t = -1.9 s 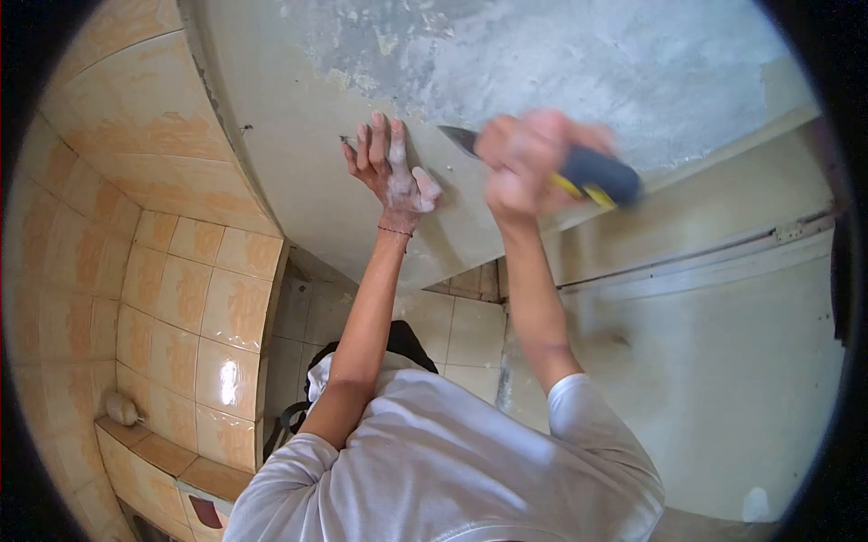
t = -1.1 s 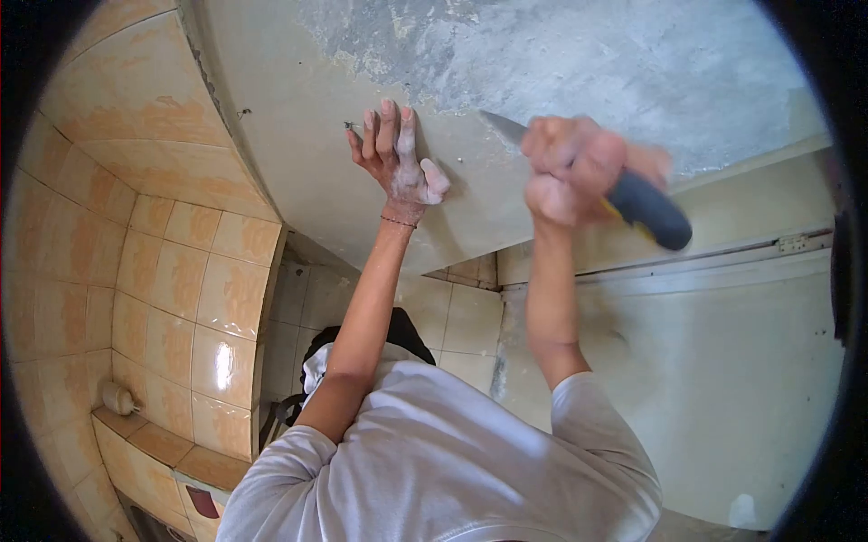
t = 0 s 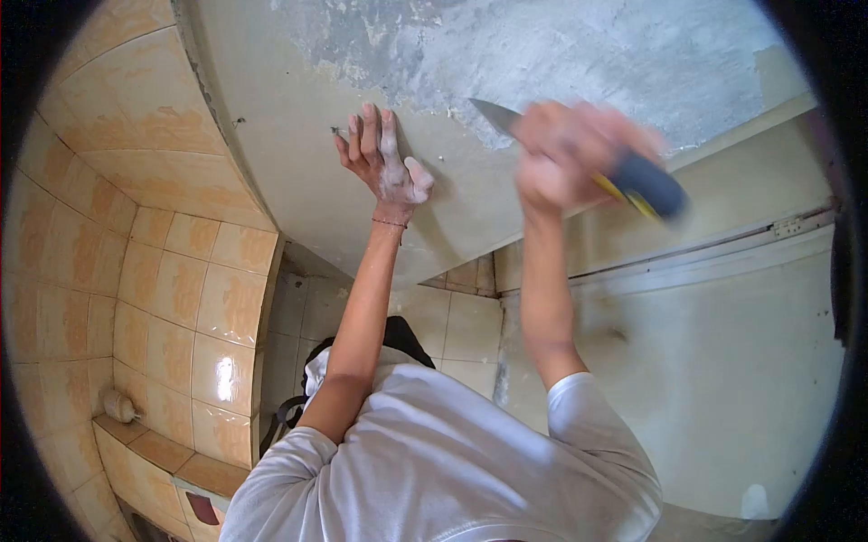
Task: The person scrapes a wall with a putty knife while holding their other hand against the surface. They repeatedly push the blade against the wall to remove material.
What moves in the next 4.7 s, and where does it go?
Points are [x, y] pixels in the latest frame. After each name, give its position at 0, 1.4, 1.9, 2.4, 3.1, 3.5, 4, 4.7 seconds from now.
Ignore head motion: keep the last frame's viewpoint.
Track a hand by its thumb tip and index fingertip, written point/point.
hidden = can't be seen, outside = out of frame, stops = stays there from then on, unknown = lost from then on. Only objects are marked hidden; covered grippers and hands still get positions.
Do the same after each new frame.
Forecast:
putty knife with gray and yellow handle: [587, 157] [557, 175] [537, 162] [565, 166] [555, 165] [573, 166] [534, 142] [565, 168]
right hand: [579, 107]/[607, 131] [528, 137]/[559, 163] [520, 116]/[533, 149] [574, 128]/[596, 151] [522, 138]/[537, 166] [561, 128]/[578, 150] [495, 101]/[513, 118] [527, 113]/[555, 153]

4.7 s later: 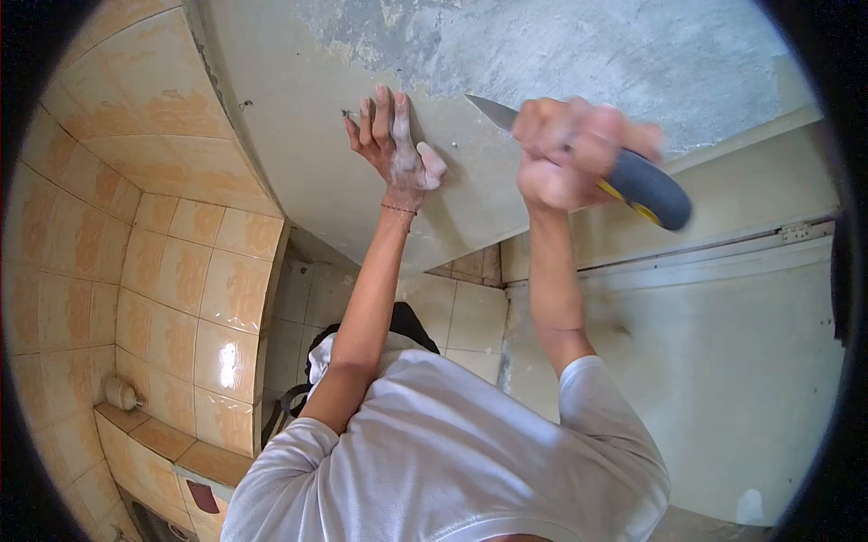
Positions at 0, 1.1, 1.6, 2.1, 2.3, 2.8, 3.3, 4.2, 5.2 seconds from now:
putty knife with gray and yellow handle: [589, 157] [547, 140] [555, 190] [592, 199] [540, 143] [526, 172] [582, 200] [558, 213] [514, 126]
right hand: [551, 99]/[578, 141] [513, 118]/[532, 137] [494, 128]/[522, 157] [546, 100]/[566, 123] [552, 95]/[563, 118] [500, 119]/[502, 144] [560, 149]/[577, 171] [491, 165]/[520, 195] [498, 110]/[510, 126]

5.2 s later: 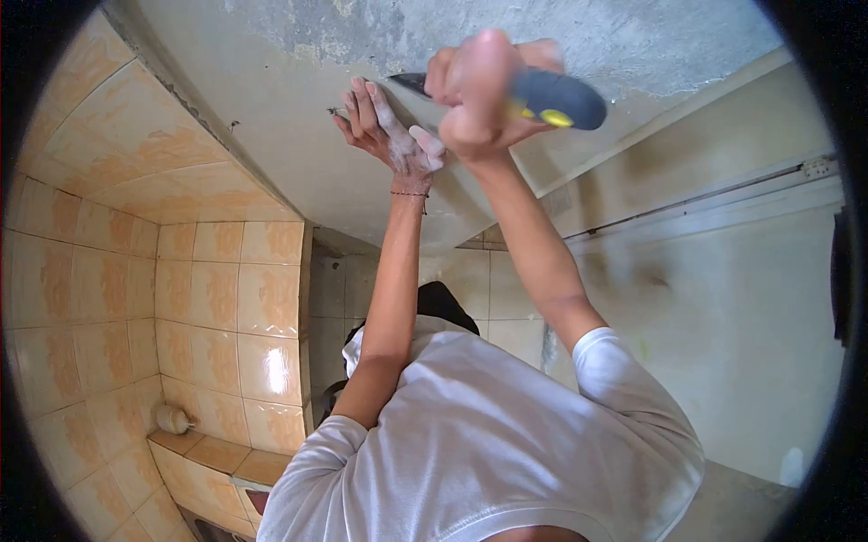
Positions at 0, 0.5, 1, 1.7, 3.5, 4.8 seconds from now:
putty knife with gray and yellow handle: [496, 91] [515, 115] [537, 183] [478, 138] [447, 68] [522, 145]
left hand: [433, 124]/[368, 82] [429, 128]/[368, 84] [424, 122]/[370, 84] [419, 116]/[369, 82] [352, 105]/[286, 49] [351, 93]/[299, 42]
right hand: [472, 77]/[493, 91] [412, 79]/[458, 86] [452, 135]/[480, 153] [420, 93]/[449, 131] [412, 44]/[406, 45] [485, 60]/[482, 108]

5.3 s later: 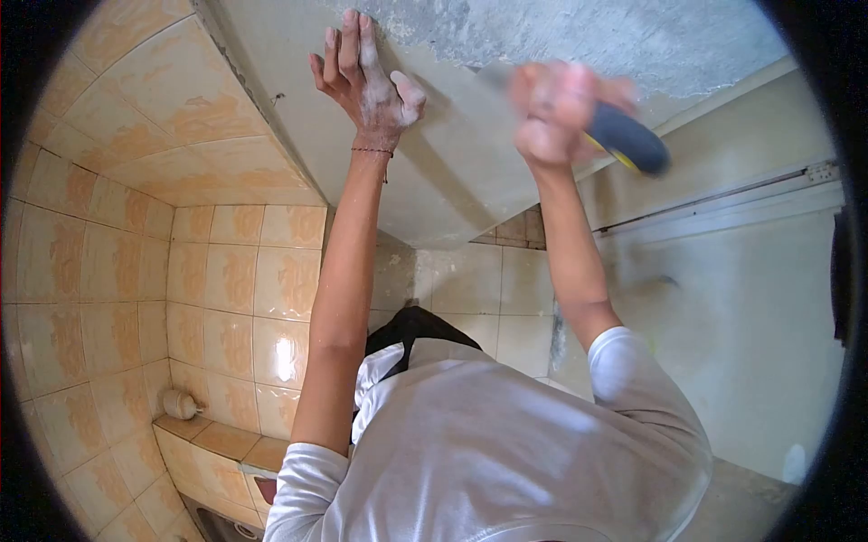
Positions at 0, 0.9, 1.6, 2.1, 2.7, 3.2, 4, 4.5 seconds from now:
putty knife with gray and yellow handle: [575, 115] [588, 144] [537, 116] [570, 147] [571, 117] [583, 128] [508, 103] [537, 105]
right hand: [547, 71]/[570, 101] [555, 98]/[560, 126] [496, 74]/[525, 98] [508, 87]/[531, 128] [571, 86]/[542, 117] [577, 94]/[594, 109] [485, 65]/[504, 91] [510, 67]/[503, 102]

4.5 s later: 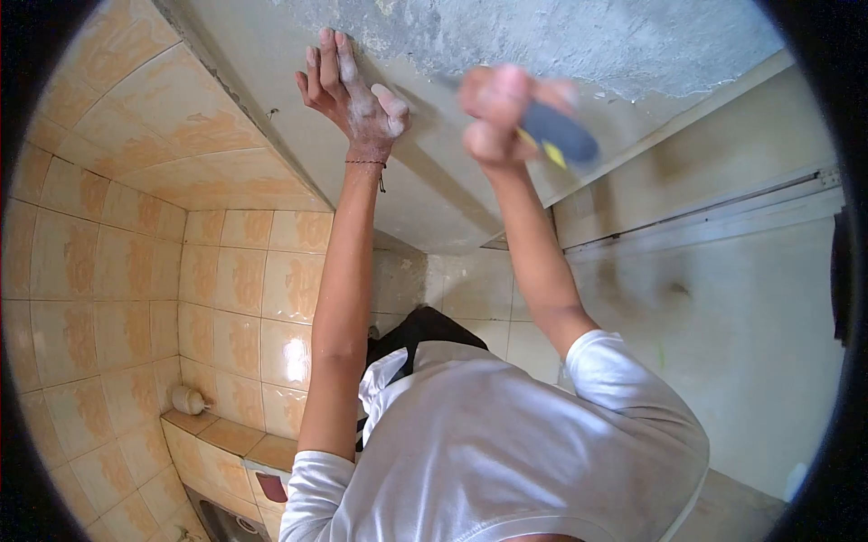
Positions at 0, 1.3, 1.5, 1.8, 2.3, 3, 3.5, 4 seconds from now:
putty knife with gray and yellow handle: [515, 115] [554, 150] [510, 109] [498, 111] [509, 103] [535, 135] [476, 106] [512, 93]
right hand: [482, 77]/[482, 113] [536, 98]/[525, 130] [501, 59]/[495, 98] [489, 58]/[511, 84] [470, 59]/[494, 110] [500, 91]/[482, 132] [451, 74]/[468, 122] [481, 51]/[516, 72]

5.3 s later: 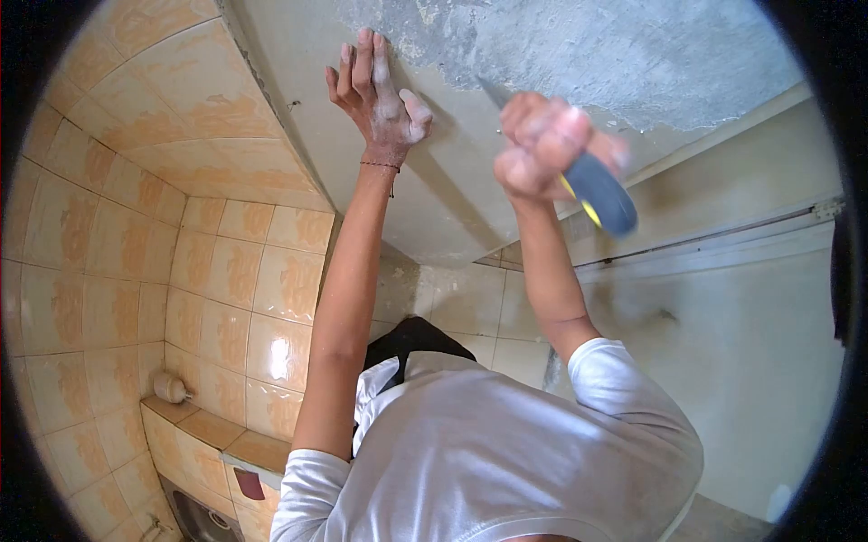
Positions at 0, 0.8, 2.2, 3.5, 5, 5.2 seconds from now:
putty knife with gray and yellow handle: [564, 157] [563, 171] [658, 153] [598, 162] [614, 179] [595, 144]
right hand: [508, 98]/[533, 135] [498, 98]/[510, 133] [682, 122]/[676, 140] [608, 116]/[596, 148] [618, 121]/[601, 171] [598, 94]/[587, 144]

